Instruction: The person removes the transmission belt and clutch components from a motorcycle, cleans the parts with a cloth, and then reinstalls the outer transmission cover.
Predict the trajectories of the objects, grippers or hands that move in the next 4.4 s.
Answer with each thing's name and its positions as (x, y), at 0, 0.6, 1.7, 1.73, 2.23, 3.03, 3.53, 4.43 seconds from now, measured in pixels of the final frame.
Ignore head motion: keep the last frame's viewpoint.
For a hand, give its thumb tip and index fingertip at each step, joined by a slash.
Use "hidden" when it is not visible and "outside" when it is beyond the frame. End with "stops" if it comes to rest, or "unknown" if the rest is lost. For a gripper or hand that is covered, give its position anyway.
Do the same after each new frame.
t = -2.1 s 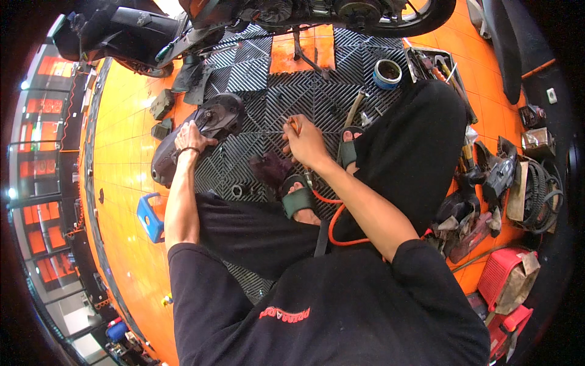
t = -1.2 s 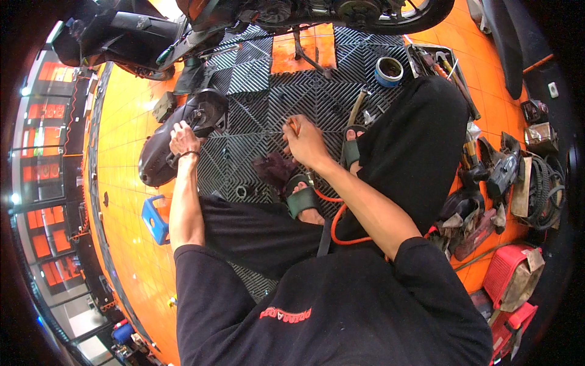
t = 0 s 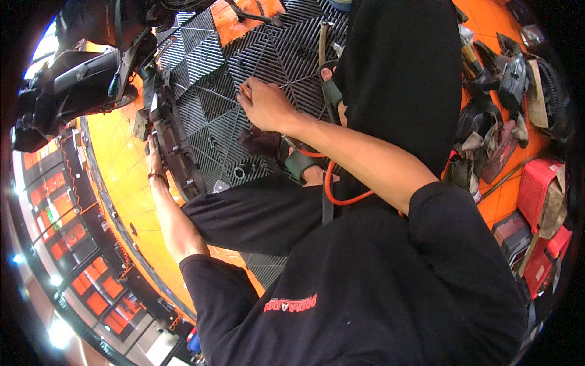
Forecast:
black transmission cover: (174, 144) (170, 156) (168, 150) (171, 149) (174, 150) (165, 137) (178, 123) (173, 145)
air blow gun with orange hose: (249, 97) (250, 98) (251, 98) (252, 96) (252, 98) (269, 93) (273, 94) (258, 104)
left hand: (147, 139)/(162, 145) (158, 143)/(151, 158) (152, 141)/(150, 155) (155, 140)/(151, 154) (159, 135)/(153, 151) (189, 138)/(168, 135) (200, 103)/(180, 104) (188, 121)/(172, 132)
right hand: (238, 99)/(245, 92) (241, 99)/(249, 94) (242, 96)/(250, 91) (244, 96)/(251, 91) (244, 96)/(252, 90) (256, 91)/(259, 85) (263, 87)/(263, 82) (248, 103)/(247, 96)

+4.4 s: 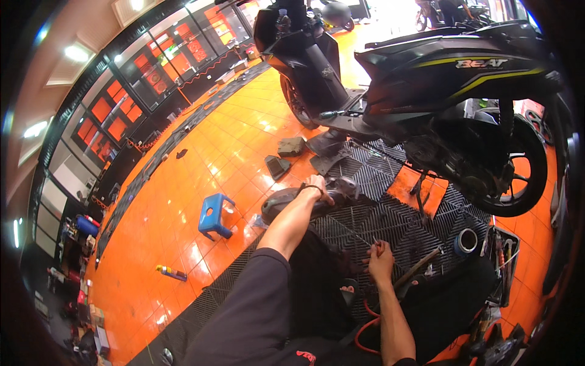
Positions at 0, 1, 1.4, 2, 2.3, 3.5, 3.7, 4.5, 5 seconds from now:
black transmission cover: (309, 197) (311, 185) (324, 182) (317, 184) (316, 184) (304, 187) (304, 197) (309, 199) (322, 193)
air blow gun with orange hose: (376, 252) (384, 251) (388, 254) (384, 252) (384, 252) (379, 255) (382, 256) (383, 253) (365, 235)
left hand: (334, 203)/(317, 190) (335, 194)/(316, 181) (336, 190)/(310, 173) (325, 192)/(303, 177) (325, 191)/(303, 177) (323, 194)/(303, 175) (324, 199)/(303, 186) (325, 198)/(306, 188) (315, 166)/(308, 184)
right hand: (374, 245)/(376, 241) (385, 243)/(385, 240) (389, 244)/(390, 242) (383, 243)/(386, 243) (384, 243)/(387, 242) (380, 245)/(384, 241) (380, 249)/(382, 246) (381, 246)/(385, 243) (371, 220)/(364, 222)

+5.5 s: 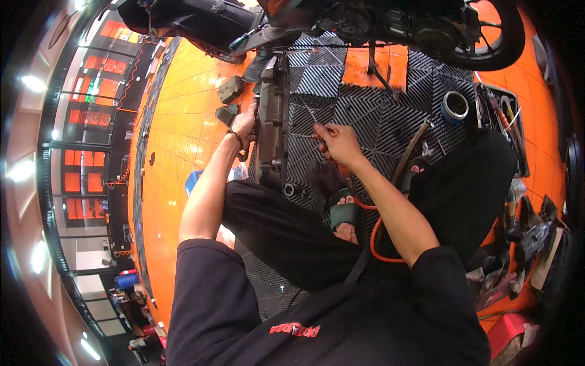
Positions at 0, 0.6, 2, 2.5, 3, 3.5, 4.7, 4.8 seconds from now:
black transmission cover: (271, 119) (268, 124) (257, 130) (270, 124) (279, 119) (279, 125) (276, 121) (272, 127)
air blow gun with orange hose: (324, 140) (302, 175) (299, 148) (318, 148) (329, 145) (326, 146) (323, 138) (319, 138)
left hand: (250, 100)/(256, 117) (250, 100)/(259, 112) (241, 102)/(246, 121) (258, 103)/(259, 126) (262, 99)/(265, 124) (265, 100)/(266, 124) (260, 98)/(254, 117) (259, 102)/(253, 120)
right hand: (312, 128)/(312, 140) (291, 163)/(298, 167) (292, 135)/(299, 147) (313, 129)/(308, 140) (321, 127)/(317, 138) (321, 128)/(316, 137) (314, 125)/(313, 138) (314, 124)/(312, 138)

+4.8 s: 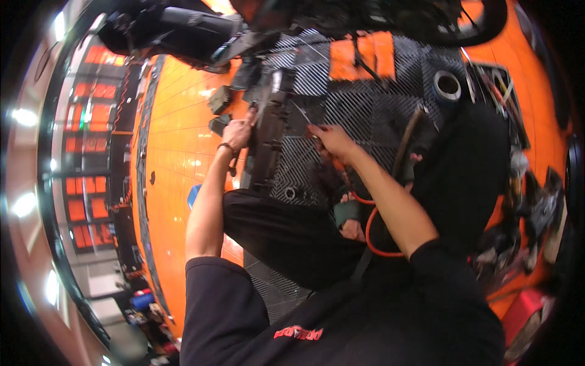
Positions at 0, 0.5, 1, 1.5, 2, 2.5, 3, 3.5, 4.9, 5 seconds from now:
black transmission cover: (270, 133) (255, 133) (277, 128) (286, 127) (293, 128) (282, 131) (281, 133) (281, 135) (274, 135) (275, 134)
air blow gun with orange hose: (316, 139) (308, 129) (332, 123) (328, 122) (335, 124) (335, 88) (330, 91) (315, 68) (312, 138) (311, 139)
left hand: (253, 110)/(250, 128) (234, 112)/(246, 122) (258, 105)/(264, 127) (267, 102)/(273, 125) (275, 104)/(281, 126) (266, 107)/(280, 121) (261, 108)/(275, 122) (261, 109)/(273, 124) (253, 115)/(264, 126) (253, 114)/(265, 128)
right hand: (310, 125)/(310, 139) (305, 119)/(308, 132) (323, 108)/(320, 118) (320, 104)/(319, 116) (329, 102)/(328, 116) (330, 73)/(332, 82) (322, 71)/(321, 86) (302, 63)/(309, 67) (302, 125)/(307, 133) (300, 127)/(307, 134)

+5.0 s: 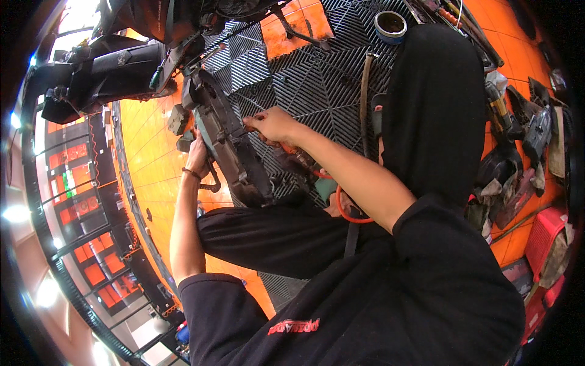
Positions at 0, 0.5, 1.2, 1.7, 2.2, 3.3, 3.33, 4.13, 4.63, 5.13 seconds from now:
black transmission cover: (227, 137) (229, 139) (232, 137) (227, 145) (229, 145) (229, 147) stops
air blow gun with orange hose: (260, 130) (253, 119) (251, 120) (256, 131) (268, 144) (287, 172) (287, 172) (274, 165) (272, 141) (252, 130)
left hand: (199, 127)/(215, 135) (203, 128)/(217, 132) (204, 125)/(219, 132) (202, 133)/(217, 135) (202, 133)/(217, 137) (203, 134)/(217, 143) (202, 134)/(217, 142) (200, 139)/(212, 141) (205, 136)/(216, 138) (202, 140)/(214, 143)
right hand: (243, 122)/(255, 125) (240, 114)/(250, 113) (237, 116)/(246, 116) (244, 127)/(253, 129) (255, 140)/(263, 142) (270, 172)/(280, 179) (271, 174)/(281, 180) (253, 159)/(261, 165) (260, 127)/(259, 140) (240, 126)/(249, 130)

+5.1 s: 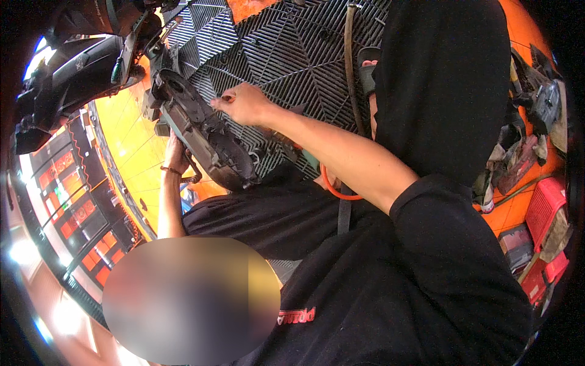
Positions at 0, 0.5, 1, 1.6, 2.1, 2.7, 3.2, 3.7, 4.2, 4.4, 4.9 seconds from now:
air blow gun with orange hose: (225, 104) (219, 104) (218, 100) (198, 70) (213, 84) (225, 86) (219, 100) (220, 106) (198, 77) (204, 73) (217, 90)
left hand: (174, 124)/(188, 125) (175, 124)/(189, 123) (178, 119)/(191, 119) (181, 123)/(195, 124) stops
right hand: (210, 103)/(221, 105) (206, 103)/(218, 107) (204, 97)/(216, 104) (183, 70)/(196, 75) (200, 84)/(209, 84) (209, 84)/(219, 89) (206, 102)/(218, 106) (207, 107)/(220, 111) (185, 80)/(199, 80) (192, 71)/(204, 73) (203, 89)/(214, 95)

